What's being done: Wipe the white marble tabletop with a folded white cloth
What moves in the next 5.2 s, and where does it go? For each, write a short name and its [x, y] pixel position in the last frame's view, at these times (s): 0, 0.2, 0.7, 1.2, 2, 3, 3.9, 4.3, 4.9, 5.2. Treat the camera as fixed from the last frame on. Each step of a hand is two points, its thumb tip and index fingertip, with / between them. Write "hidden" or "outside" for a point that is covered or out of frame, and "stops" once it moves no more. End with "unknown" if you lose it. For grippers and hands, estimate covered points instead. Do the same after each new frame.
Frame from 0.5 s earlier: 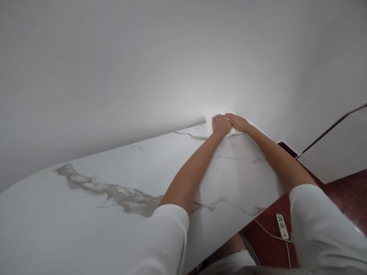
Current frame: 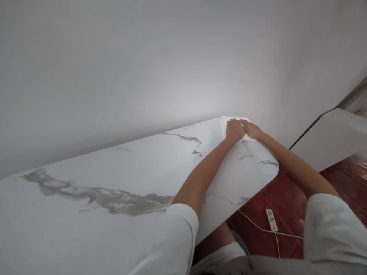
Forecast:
folded white cloth: [238, 128] [247, 139] [231, 174] outside outside outside [65, 193] [90, 163] [103, 194] [110, 240]
left hand: [242, 126]/[239, 123] [252, 136]/[249, 131] [235, 171]/[231, 157] outside/[42, 260] outside outside [53, 189]/[69, 174] [85, 158]/[96, 148] [98, 191]/[108, 173] [106, 233]/[110, 206]
right hand: [243, 127]/[238, 122] [253, 136]/[247, 129] [237, 168]/[228, 156] outside/[25, 273] outside outside [60, 186]/[59, 179] [90, 155]/[90, 150] [102, 191]/[104, 175] [112, 233]/[109, 208]

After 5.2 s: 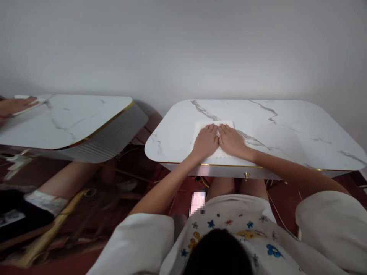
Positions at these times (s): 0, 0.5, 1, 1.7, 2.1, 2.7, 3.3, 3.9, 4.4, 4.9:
folded white cloth: [216, 141] [236, 125] [226, 107] [242, 111] [242, 129] [266, 126] [251, 105] [268, 114] [271, 143] [293, 132]
left hand: [216, 136]/[218, 126] [237, 121]/[237, 116] [227, 103]/[229, 102] [243, 108]/[245, 105] [243, 126]/[244, 120] [270, 123]/[269, 118] [255, 102]/[255, 101] [272, 111]/[272, 108] [277, 140]/[276, 129] [298, 129]/[297, 124]
right hand: [220, 136]/[219, 127] [240, 121]/[237, 114] [231, 102]/[228, 99] [247, 109]/[245, 104] [246, 127]/[244, 119] [273, 124]/[269, 116] [258, 102]/[254, 98] [274, 112]/[272, 107] [280, 141]/[277, 131] [301, 131]/[297, 122]

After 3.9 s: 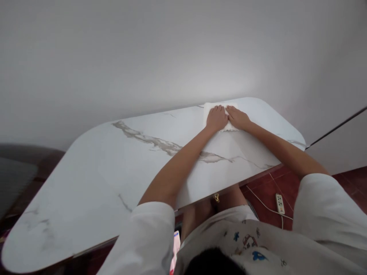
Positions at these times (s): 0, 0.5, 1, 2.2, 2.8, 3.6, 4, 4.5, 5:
folded white cloth: [222, 117] [233, 150] [250, 131] [248, 119] [276, 144] [250, 112] [251, 102] [283, 125] [253, 158]
left hand: [225, 114]/[225, 109] [237, 146]/[233, 134] [253, 128]/[251, 122] [252, 116]/[250, 111] [282, 140]/[277, 130] [254, 107]/[251, 104] [256, 98]/[254, 98] [291, 122]/[286, 116] [260, 155]/[254, 141]
right hand: [228, 114]/[224, 108] [241, 146]/[235, 135] [255, 128]/[250, 120] [254, 116]/[250, 110] [283, 141]/[275, 131] [255, 108]/[250, 103] [257, 99]/[252, 95] [290, 124]/[284, 116] [262, 155]/[253, 142]

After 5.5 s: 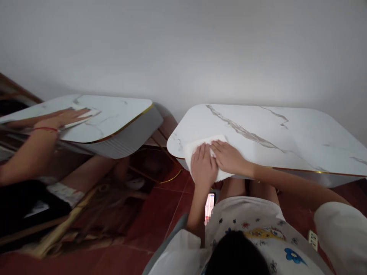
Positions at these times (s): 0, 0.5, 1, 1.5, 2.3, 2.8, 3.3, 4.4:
folded white cloth: [208, 158] [177, 137] [195, 110] [209, 116] [205, 146] [210, 118] [223, 108] [232, 148]
left hand: [211, 156]/[209, 144] [177, 132]/[180, 126] [195, 107]/[197, 105] [207, 114]/[211, 108] [207, 141]/[206, 132] [210, 113]/[212, 110] [222, 105]/[225, 104] [234, 141]/[232, 133]
right hand: [215, 155]/[210, 145] [181, 132]/[180, 125] [197, 107]/[197, 104] [210, 114]/[211, 108] [210, 142]/[206, 134] [212, 114]/[211, 109] [225, 106]/[224, 103] [238, 143]/[231, 134]

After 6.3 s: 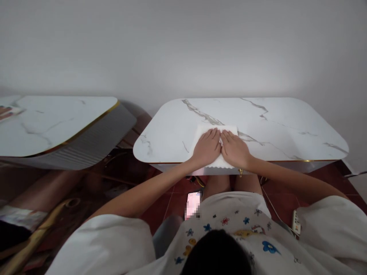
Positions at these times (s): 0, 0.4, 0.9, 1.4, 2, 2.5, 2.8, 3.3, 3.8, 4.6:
folded white cloth: [217, 147] [239, 133] [228, 109] [240, 104] [235, 134] [257, 134] [248, 116] [247, 101] [258, 114] [275, 138]
left hand: [219, 142]/[221, 131] [239, 129]/[241, 123] [229, 105]/[231, 104] [242, 101]/[242, 98] [237, 132]/[237, 123] [261, 131]/[261, 123] [254, 113]/[253, 110] [251, 99]/[251, 97] [262, 112]/[263, 107] [281, 135]/[282, 127]
right hand: [222, 144]/[219, 133] [243, 131]/[240, 123] [232, 106]/[230, 101] [244, 102]/[242, 97] [240, 133]/[237, 124] [263, 133]/[260, 123] [255, 114]/[251, 108] [253, 100]/[250, 95] [264, 113]/[262, 107] [285, 137]/[281, 126]

